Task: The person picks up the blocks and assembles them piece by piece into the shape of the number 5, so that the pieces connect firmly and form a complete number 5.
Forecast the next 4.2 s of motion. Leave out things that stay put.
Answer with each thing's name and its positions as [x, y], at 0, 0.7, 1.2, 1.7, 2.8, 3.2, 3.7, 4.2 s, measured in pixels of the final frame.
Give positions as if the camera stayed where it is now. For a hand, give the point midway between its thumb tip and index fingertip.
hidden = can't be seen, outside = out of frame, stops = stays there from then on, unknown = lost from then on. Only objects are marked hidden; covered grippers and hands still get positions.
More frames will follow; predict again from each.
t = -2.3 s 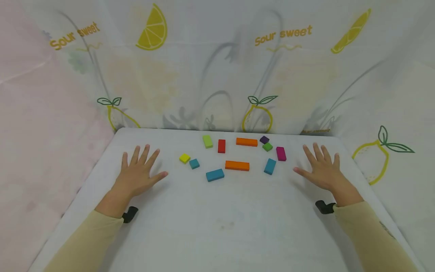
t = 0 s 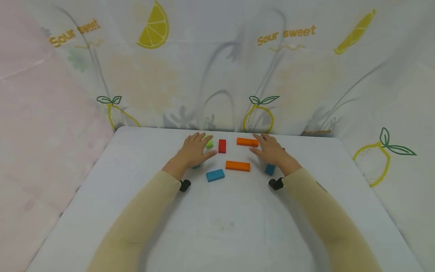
long orange block: [247, 142] [247, 142] [247, 142] [247, 142] [242, 147] [240, 149] stops
left hand: [211, 144] [215, 141] [219, 144] [219, 146] [220, 149] stops
right hand: [248, 142] [248, 141] [248, 141] [249, 143] [244, 148] [240, 149] [243, 149] [244, 149]

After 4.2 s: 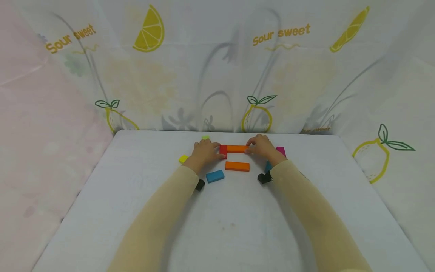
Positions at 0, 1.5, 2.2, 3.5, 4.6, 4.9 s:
small purple square block: [266, 139] [266, 139] [263, 140] [255, 143] [252, 149] [252, 149]
right hand: [243, 149] [255, 140] [264, 138] [254, 143] [250, 148] [249, 148]

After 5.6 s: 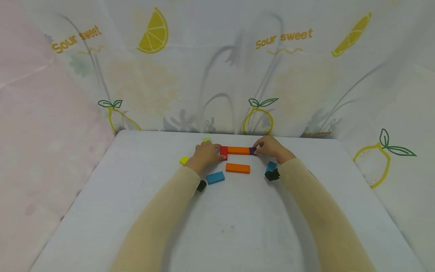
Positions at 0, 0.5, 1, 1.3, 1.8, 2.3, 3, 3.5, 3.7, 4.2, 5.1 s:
blue rectangular block: [215, 178] [215, 178] [215, 178] [215, 178] [215, 178] [215, 178] [217, 176] [219, 170] stops
left hand: [219, 153] [219, 152] [217, 154] [214, 157] [212, 168] [213, 176] [214, 178] [216, 171] stops
right hand: [250, 150] [250, 150] [251, 149] [249, 153] [246, 162] [242, 170] [244, 170] stops

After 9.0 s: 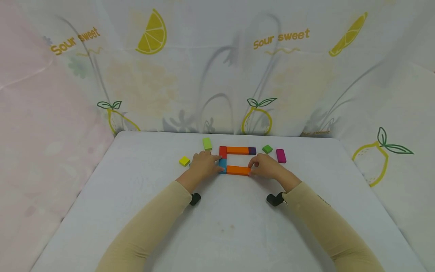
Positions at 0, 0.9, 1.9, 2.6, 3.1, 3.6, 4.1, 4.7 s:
right hand: [245, 172] [245, 174] [249, 165] [263, 148] [264, 148] [264, 149] [264, 150] [260, 154]

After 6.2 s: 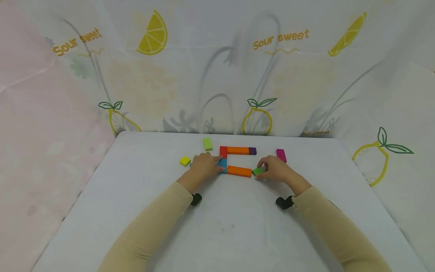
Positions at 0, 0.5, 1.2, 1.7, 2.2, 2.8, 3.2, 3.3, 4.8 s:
blue rectangular block: [270, 169] [270, 169] [270, 169] [270, 169] [270, 169] [270, 169] [270, 169] [270, 169] [271, 179]
right hand: [254, 174] [255, 171] [255, 174] [254, 175] [254, 174] [255, 173] [262, 165] [264, 165] [266, 180]

